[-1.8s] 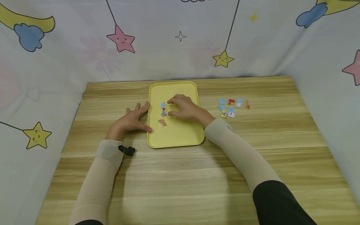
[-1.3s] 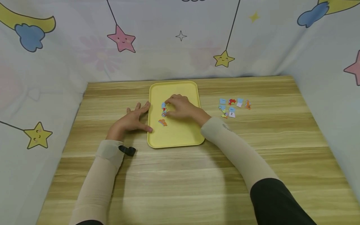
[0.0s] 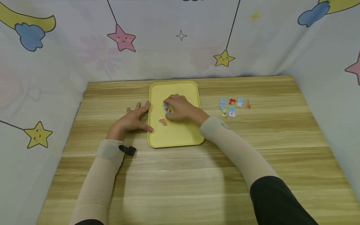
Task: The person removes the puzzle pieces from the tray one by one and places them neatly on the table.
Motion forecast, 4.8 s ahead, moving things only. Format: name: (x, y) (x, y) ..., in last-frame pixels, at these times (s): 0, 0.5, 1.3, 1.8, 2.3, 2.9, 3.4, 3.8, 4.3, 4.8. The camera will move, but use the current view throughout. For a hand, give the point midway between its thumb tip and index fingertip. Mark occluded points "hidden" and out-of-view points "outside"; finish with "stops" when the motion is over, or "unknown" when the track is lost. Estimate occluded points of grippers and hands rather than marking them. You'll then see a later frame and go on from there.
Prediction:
blue and red puzzle piece: (167, 109) (170, 108) (176, 107) (179, 108) (183, 106) (188, 108) (192, 108) (197, 108) (205, 107) (213, 107)
right hand: (162, 109) (165, 108) (172, 107) (175, 108) (179, 106) (183, 108) (188, 108) (193, 108) (201, 107) (208, 106)

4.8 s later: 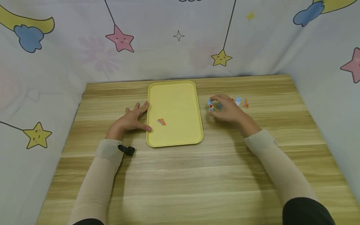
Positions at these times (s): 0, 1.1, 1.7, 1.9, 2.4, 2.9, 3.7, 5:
blue and red puzzle piece: (211, 106) (227, 107) (236, 110) (237, 111) (238, 112) (237, 113) hidden (237, 113)
right hand: (206, 106) (222, 107) (231, 111) (232, 111) (233, 112) (232, 111) (218, 104) (187, 104)

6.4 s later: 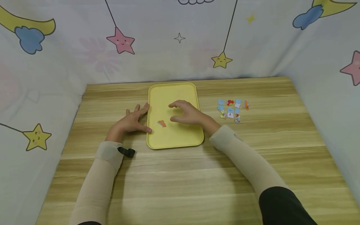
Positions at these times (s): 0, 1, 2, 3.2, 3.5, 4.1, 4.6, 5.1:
orange puzzle piece: (162, 124) (162, 123) (168, 120) (177, 117) (179, 117) (186, 114) (194, 113) (205, 111)
right hand: (167, 112) (160, 124) (165, 121) (174, 119) (177, 119) (183, 116) (192, 114) (202, 113)

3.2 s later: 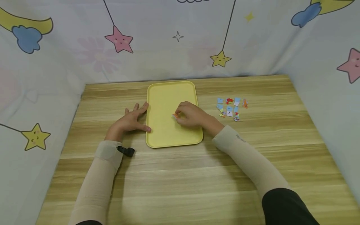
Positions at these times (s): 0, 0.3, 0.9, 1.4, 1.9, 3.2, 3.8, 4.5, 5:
orange puzzle piece: (176, 116) (179, 116) (185, 113) (194, 112) (204, 109) (233, 109) (242, 110) (245, 111) hidden
right hand: (173, 117) (176, 117) (183, 115) (191, 113) (201, 111) (230, 111) (238, 111) (240, 112) unknown

